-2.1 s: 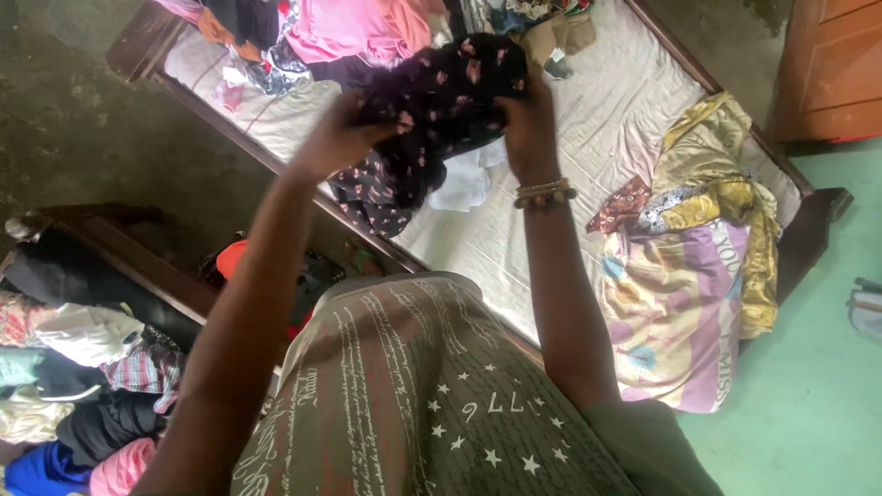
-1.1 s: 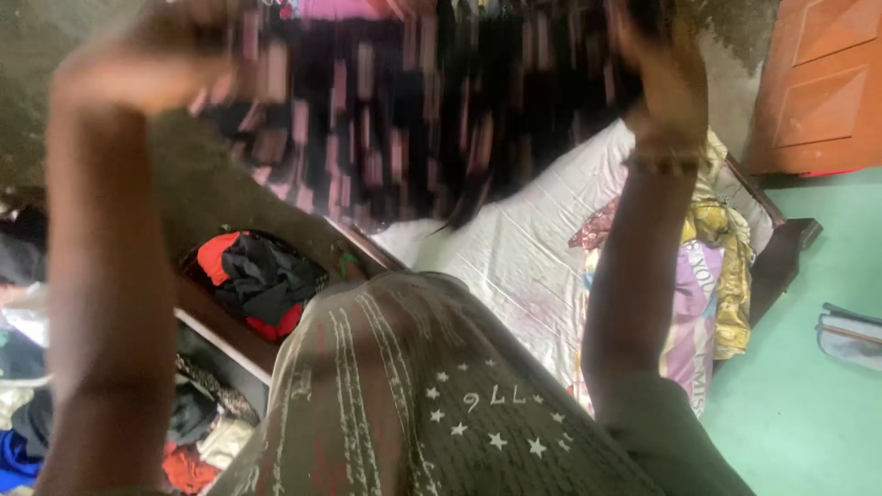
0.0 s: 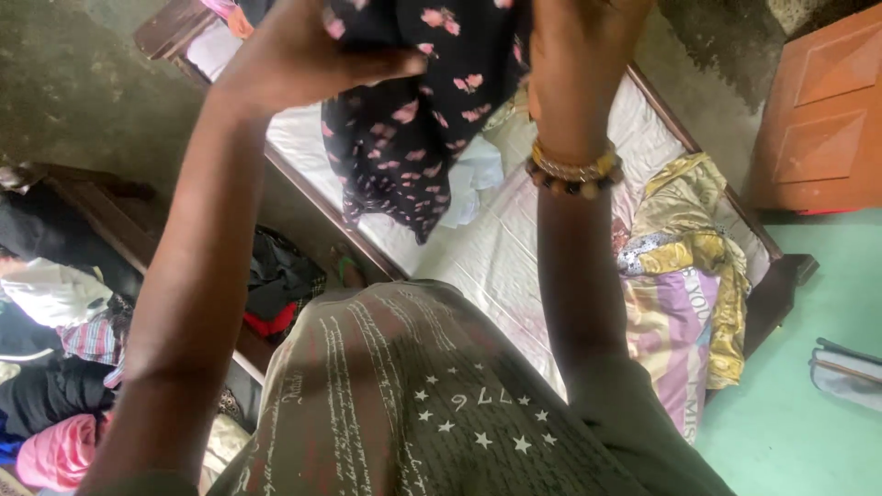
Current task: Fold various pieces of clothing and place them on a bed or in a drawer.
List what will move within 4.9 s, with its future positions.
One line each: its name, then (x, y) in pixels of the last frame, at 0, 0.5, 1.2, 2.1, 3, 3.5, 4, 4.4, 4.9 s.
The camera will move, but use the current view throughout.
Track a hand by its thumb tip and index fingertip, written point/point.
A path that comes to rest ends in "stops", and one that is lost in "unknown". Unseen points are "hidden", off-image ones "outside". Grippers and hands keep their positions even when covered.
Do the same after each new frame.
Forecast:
black garment with pink flowers: (420, 103) (467, 93) (411, 119) (401, 106) (337, 179) (234, 229) (174, 349) (65, 420) (48, 483)
left hand: (386, 53)/outside (410, 64)/(429, 42) (406, 87)/(383, 60) (349, 106)/(326, 97) (285, 170)/(291, 160) (208, 270)/(203, 231) (134, 381)/(181, 340) (54, 470)/(75, 396) outside
right hand: outside outside (441, 103)/(453, 39) (428, 94)/(434, 68) (371, 182)/(354, 184) (259, 271)/(264, 232) (193, 343)/(197, 313) (129, 439)/(101, 387) (89, 444)/(88, 426)

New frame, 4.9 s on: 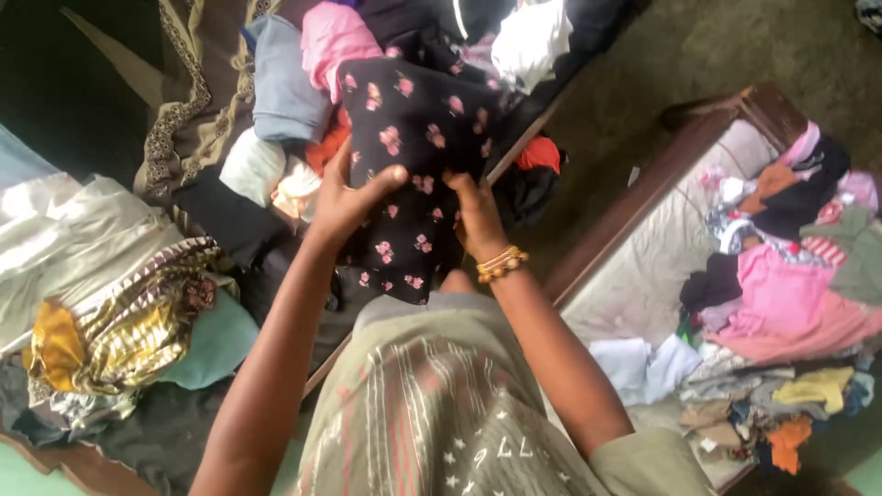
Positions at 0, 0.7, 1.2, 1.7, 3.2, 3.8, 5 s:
black garment with pink flowers: (416, 158) outside outside outside hidden hidden hidden
small white garment: (619, 369) (619, 369) (619, 369) (619, 369) (619, 369) (658, 333) (789, 431)
left hand: (403, 176)/(383, 131) outside unknown
right hand: (449, 179)/(451, 156) outside unknown

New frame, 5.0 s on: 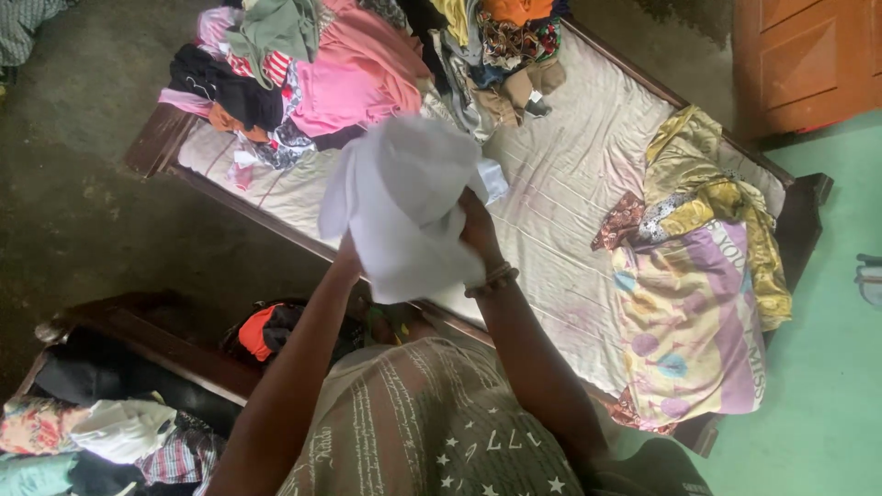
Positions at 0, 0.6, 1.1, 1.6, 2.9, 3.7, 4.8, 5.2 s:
small white garment: (404, 207) (450, 205) (451, 216) (454, 227) (419, 186) (417, 192) (430, 188) (414, 181)
left hand: (377, 211)/(378, 209) (363, 176)/(365, 185) (427, 142)/(388, 93) (395, 244)/(394, 186) (396, 126)/(410, 75) (357, 126)/(406, 116) (398, 178)/(353, 148) (384, 186)/(390, 169)
right hand: (467, 190)/(445, 173) (541, 171)/(543, 149) (429, 187)/(437, 160) (494, 188)/(506, 116) (463, 155)/(517, 60) (454, 98)/(425, 81) (453, 165)/(455, 172) (416, 222)/(440, 181)

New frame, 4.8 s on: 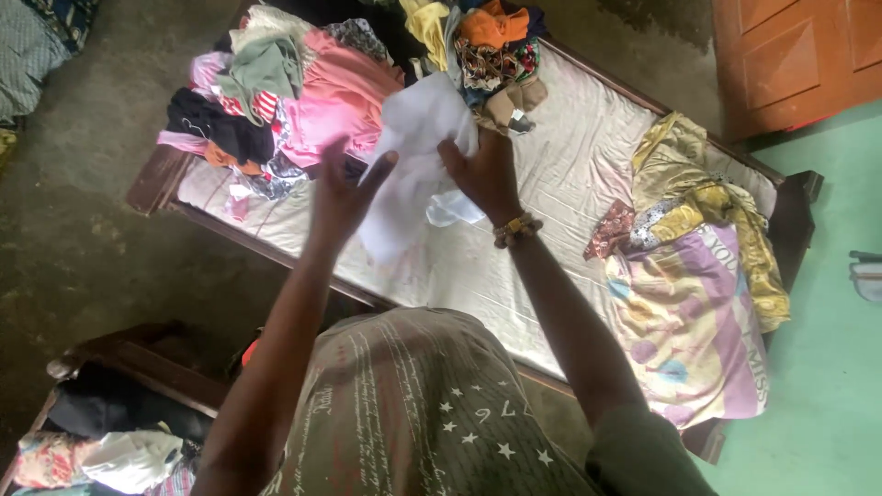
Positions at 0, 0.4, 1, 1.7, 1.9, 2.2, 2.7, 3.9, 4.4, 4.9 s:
small white garment: (413, 158) (403, 153) (391, 168) (403, 242) (406, 250) (411, 252) (484, 273) (591, 354) stops
small bluish-white shorts: (452, 208) (452, 208) (452, 208) (452, 208) (452, 208) (452, 208) (452, 208) (452, 208) (430, 218) (453, 245)
left hand: (389, 160)/(349, 140) (377, 170)/(384, 159) (384, 206)/(364, 199) (406, 258)/(394, 243) (404, 262)/(390, 250) (412, 267)/(405, 268) (467, 296)/(466, 289) (532, 322)/(525, 322) (424, 209)/(404, 203) (422, 285)/(423, 288)
right hand: (439, 145)/(443, 153) (411, 204)/(430, 165) (403, 246)/(407, 215) (414, 255)/(413, 250) (412, 262)/(413, 259) (418, 261)/(419, 259) (488, 285)/(487, 282) (574, 318)/(588, 309) (437, 240)/(441, 230) (464, 259)/(462, 255)

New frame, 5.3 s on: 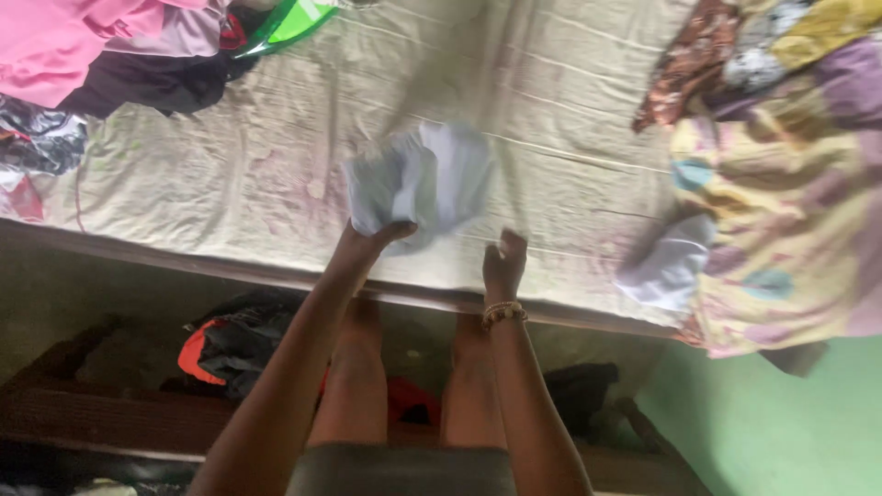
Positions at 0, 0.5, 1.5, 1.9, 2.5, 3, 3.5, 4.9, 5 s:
small bluish-white shorts: (418, 182) (551, 379) hidden hidden hidden hidden hidden hidden outside
left hand: (405, 217)/(390, 188) (444, 206)/(417, 131) unknown
right hand: (480, 241)/(489, 226) (540, 200)/(559, 150) unknown

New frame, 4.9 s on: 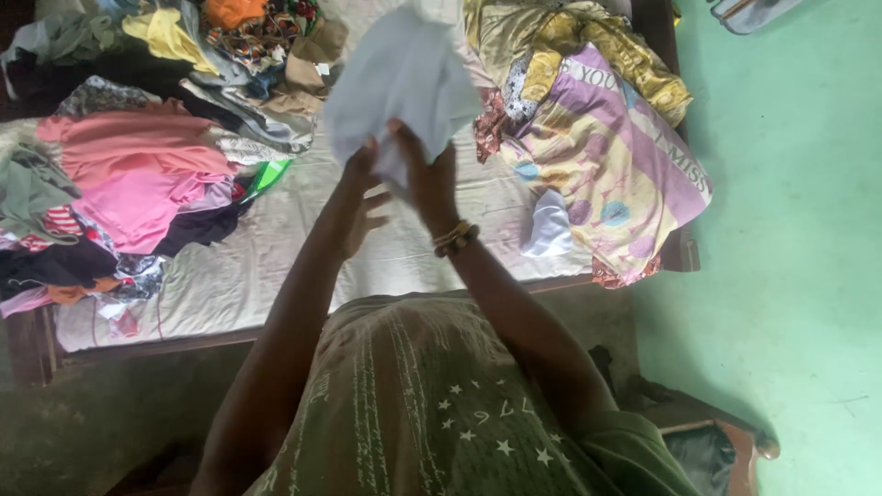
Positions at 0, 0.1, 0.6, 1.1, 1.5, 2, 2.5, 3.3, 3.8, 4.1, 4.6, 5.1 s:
small bluish-white shorts: (400, 94) (383, 135) (464, 217) (547, 185) (564, 157) (568, 213) stops
salmon pink and cream dress: (131, 145) (131, 145) (131, 145) (131, 145) (131, 145) (131, 145) (131, 145) (131, 145) (266, 188) (321, 141) (367, 131) (395, 151)
left hand: (369, 143)/(374, 140) (372, 143)/(377, 136) (435, 194)/(437, 196) (531, 163)/(522, 175) (555, 165)/(541, 144) (512, 184)/(500, 179) (401, 171)/(399, 172) (208, 171)/(205, 177) (216, 160)/(232, 155) (308, 146)/(300, 130) (358, 153)/(337, 123) (364, 159)/(353, 120)
right hand: (400, 130)/(407, 123) (394, 160)/(391, 166) (463, 231)/(464, 213) (558, 188)/(566, 186) (565, 166)/(573, 171) (562, 168)/(566, 158) (421, 175)/(418, 165) (230, 158)/(224, 144) (310, 217)/(312, 219) (316, 102)/(310, 97) (365, 87)/(366, 75) (452, 92)/(457, 54)

